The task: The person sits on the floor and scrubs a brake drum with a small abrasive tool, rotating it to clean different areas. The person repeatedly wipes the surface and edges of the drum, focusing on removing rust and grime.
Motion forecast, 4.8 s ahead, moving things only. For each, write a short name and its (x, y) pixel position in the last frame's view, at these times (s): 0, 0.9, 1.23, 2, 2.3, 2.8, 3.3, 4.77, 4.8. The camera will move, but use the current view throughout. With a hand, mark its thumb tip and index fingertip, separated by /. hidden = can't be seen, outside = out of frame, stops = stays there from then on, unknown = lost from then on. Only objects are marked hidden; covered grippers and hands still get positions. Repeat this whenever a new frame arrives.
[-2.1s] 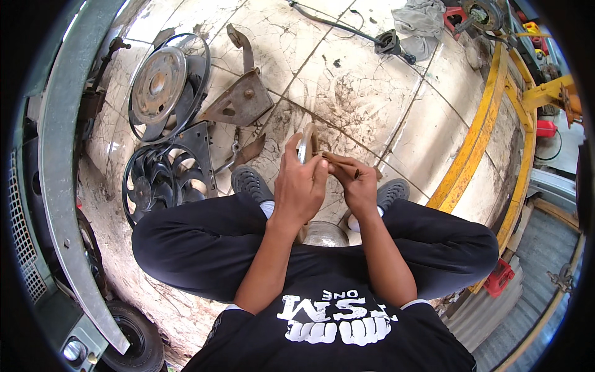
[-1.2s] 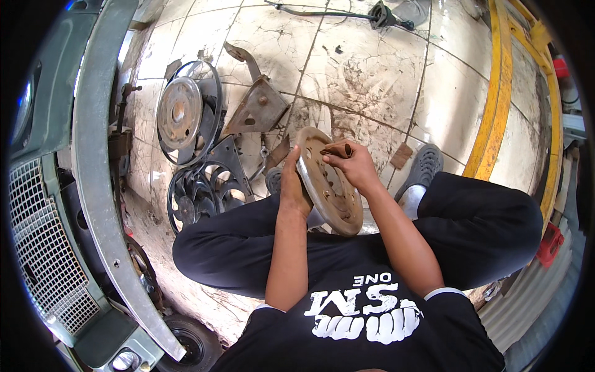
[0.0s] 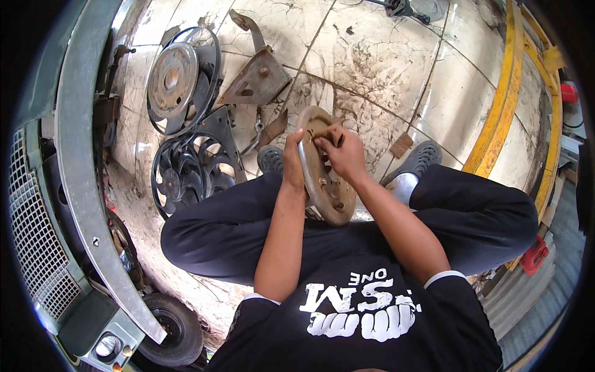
rusty round metal brake plate: (325, 168) (330, 167) (329, 167) (331, 165) (333, 164) (337, 161) (328, 162) (326, 170) (327, 170)
folded brown sandpaper: (330, 137) (330, 128) (327, 130) (341, 120) (334, 127) (346, 118) (331, 135) (334, 143) (333, 142)
left hand: (299, 128)/(323, 125) (300, 126)/(325, 121) (300, 126)/(323, 123) (304, 122)/(327, 121) (310, 121)/(331, 125) (321, 117)/(342, 125) (296, 119)/(320, 117) (295, 141)/(321, 134) (295, 142)/(320, 134)
right hand: (317, 138)/(321, 132) (318, 135)/(321, 128) (316, 135)/(319, 130) (329, 123)/(330, 118) (325, 133)/(330, 121) (334, 129)/(340, 120) (317, 141)/(320, 133) (318, 148)/(320, 141) (316, 147)/(318, 140)

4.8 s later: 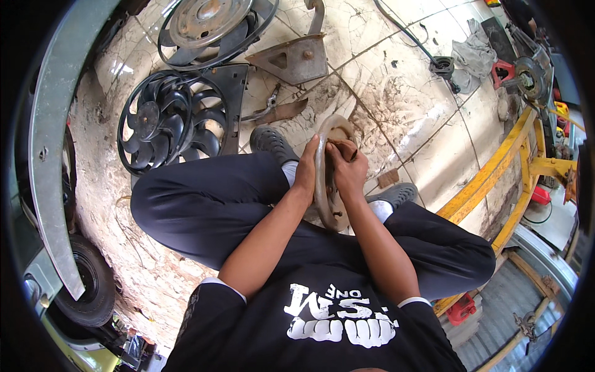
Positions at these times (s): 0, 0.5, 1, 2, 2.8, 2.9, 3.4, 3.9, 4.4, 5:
rusty round metal brake plate: (331, 174) (330, 175) (330, 174) (336, 173) (339, 171) (341, 173) (340, 173) (342, 173) stops
folded brown sandpaper: (346, 151) (342, 156) (342, 167) (334, 160) (339, 161) (344, 147) (337, 155) (335, 154) (340, 141) (346, 138)
left hand: (314, 135)/(337, 139) (309, 137)/(336, 139) (311, 136)/(337, 140) (311, 132)/(332, 140) (316, 129)/(337, 136) (319, 128)/(342, 136) (317, 130)/(338, 136) (317, 129)/(336, 135) (318, 128)/(336, 136) (326, 126)/(342, 134)
right hand: (329, 148)/(331, 143) (327, 155)/(330, 150) (326, 163)/(329, 157) (324, 160)/(323, 153) (327, 160)/(330, 153) (331, 153)/(333, 148) (328, 148)/(331, 142) (327, 151)/(329, 144) (330, 142)/(332, 138) (332, 139)/(334, 134)

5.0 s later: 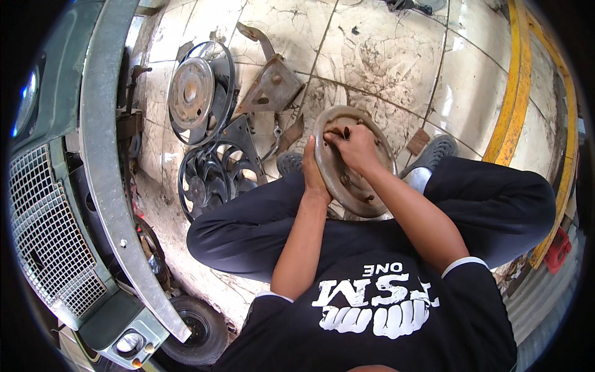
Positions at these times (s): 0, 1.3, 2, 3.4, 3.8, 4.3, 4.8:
folded brown sandpaper: (339, 132) (342, 131) (344, 128) (339, 141) (336, 142) (345, 144) (347, 128)

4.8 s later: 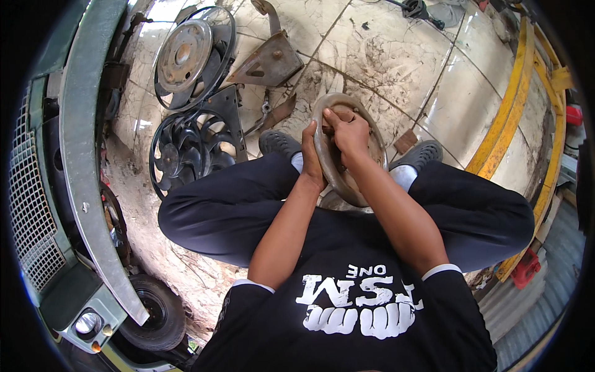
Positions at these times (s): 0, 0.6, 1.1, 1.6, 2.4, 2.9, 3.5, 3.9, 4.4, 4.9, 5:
rusty round metal brake plate: (349, 151) (344, 151) (341, 150) (346, 149) (349, 149) (348, 147) (350, 143) (349, 144) (343, 140) (360, 138) (358, 133)
folded brown sandpaper: (341, 114) (331, 127) (330, 118) (341, 112) (346, 111) (348, 110) (352, 118) (348, 114) (372, 106) (386, 74) (389, 75)
left hand: (311, 120)/(340, 118) (310, 118)/(339, 115) (311, 114)/(338, 113) (319, 113)/(345, 112) (325, 114)/(350, 113) (329, 115)/(352, 117) (333, 117)/(356, 119) (331, 120)/(354, 117) (315, 115)/(341, 112) (347, 93)/(363, 97) (348, 88)/(361, 92)
right hand: (325, 115)/(328, 119) (325, 124)/(324, 122) (325, 121)/(325, 121) (331, 112)/(331, 112) (336, 116)/(337, 120) (339, 110)/(337, 118) (342, 115)/(337, 121) (339, 113)/(336, 119) (373, 98)/(370, 97) (391, 62)/(393, 59) (399, 66)/(402, 63)

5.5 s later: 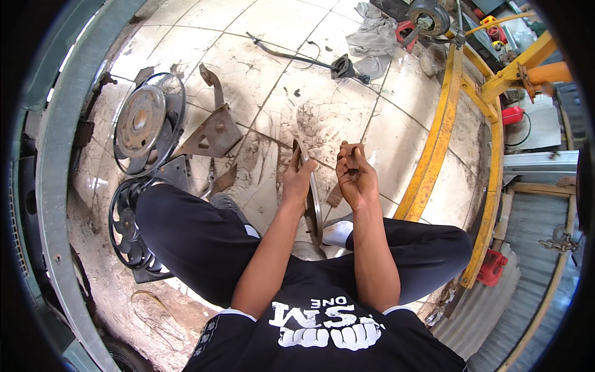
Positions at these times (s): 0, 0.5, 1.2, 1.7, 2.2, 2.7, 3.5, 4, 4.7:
rusty round metal brake plate: (311, 193) (306, 197) (299, 198) (297, 198) (299, 190) (298, 156) (315, 161) (311, 162) (310, 162)
folded brown sandpaper: (351, 154) (373, 138) (381, 149) (340, 165) (327, 163) (329, 164) (343, 176) (337, 178) (334, 178)
left hand: (315, 161)/(303, 151) (312, 172)/(305, 158) (296, 164)/(299, 162) (307, 172)/(300, 159) (316, 176)/(315, 150) (313, 174)/(318, 154) (330, 187)/(329, 178) (325, 182)/(325, 174) (321, 178)/(325, 169)
right hand: (357, 151)/(348, 144) (386, 139)/(384, 124) (391, 143)/(384, 128) (340, 159)/(342, 154) (337, 155)/(333, 152) (337, 156)/(328, 157) (340, 175)/(339, 167) (342, 179)/(343, 171) (339, 181)/(333, 171)

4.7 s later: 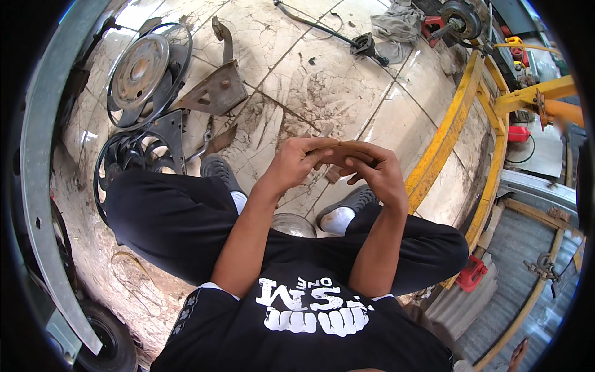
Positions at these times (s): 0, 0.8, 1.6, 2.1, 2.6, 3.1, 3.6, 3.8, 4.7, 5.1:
rusty round metal brake plate: (320, 134) (319, 133) (290, 179) (289, 180) (291, 184) (290, 179) (292, 179) (292, 179) (294, 177) (293, 174)
folded brown sandpaper: (344, 154) (340, 157) (313, 147) (314, 149) (319, 150) (317, 151) (318, 151) (315, 151) (303, 150) (294, 144)
left hand: (329, 152)/(334, 144) (331, 157)/(332, 152) (307, 149)/(313, 148) (315, 150)/(312, 145) (315, 154)/(315, 146) (312, 155)/(310, 148) (311, 156)/(310, 149) (310, 155)/(308, 147) (303, 151)/(300, 143) (299, 157)/(299, 130)
right hand: (349, 159)/(344, 148) (353, 162)/(342, 150) (332, 153)/(320, 148) (327, 151)/(319, 147) (321, 154)/(322, 138) (318, 155)/(319, 145) (322, 154)/(319, 144) (319, 154)/(317, 146) (307, 152)/(312, 137) (302, 150)/(298, 137)

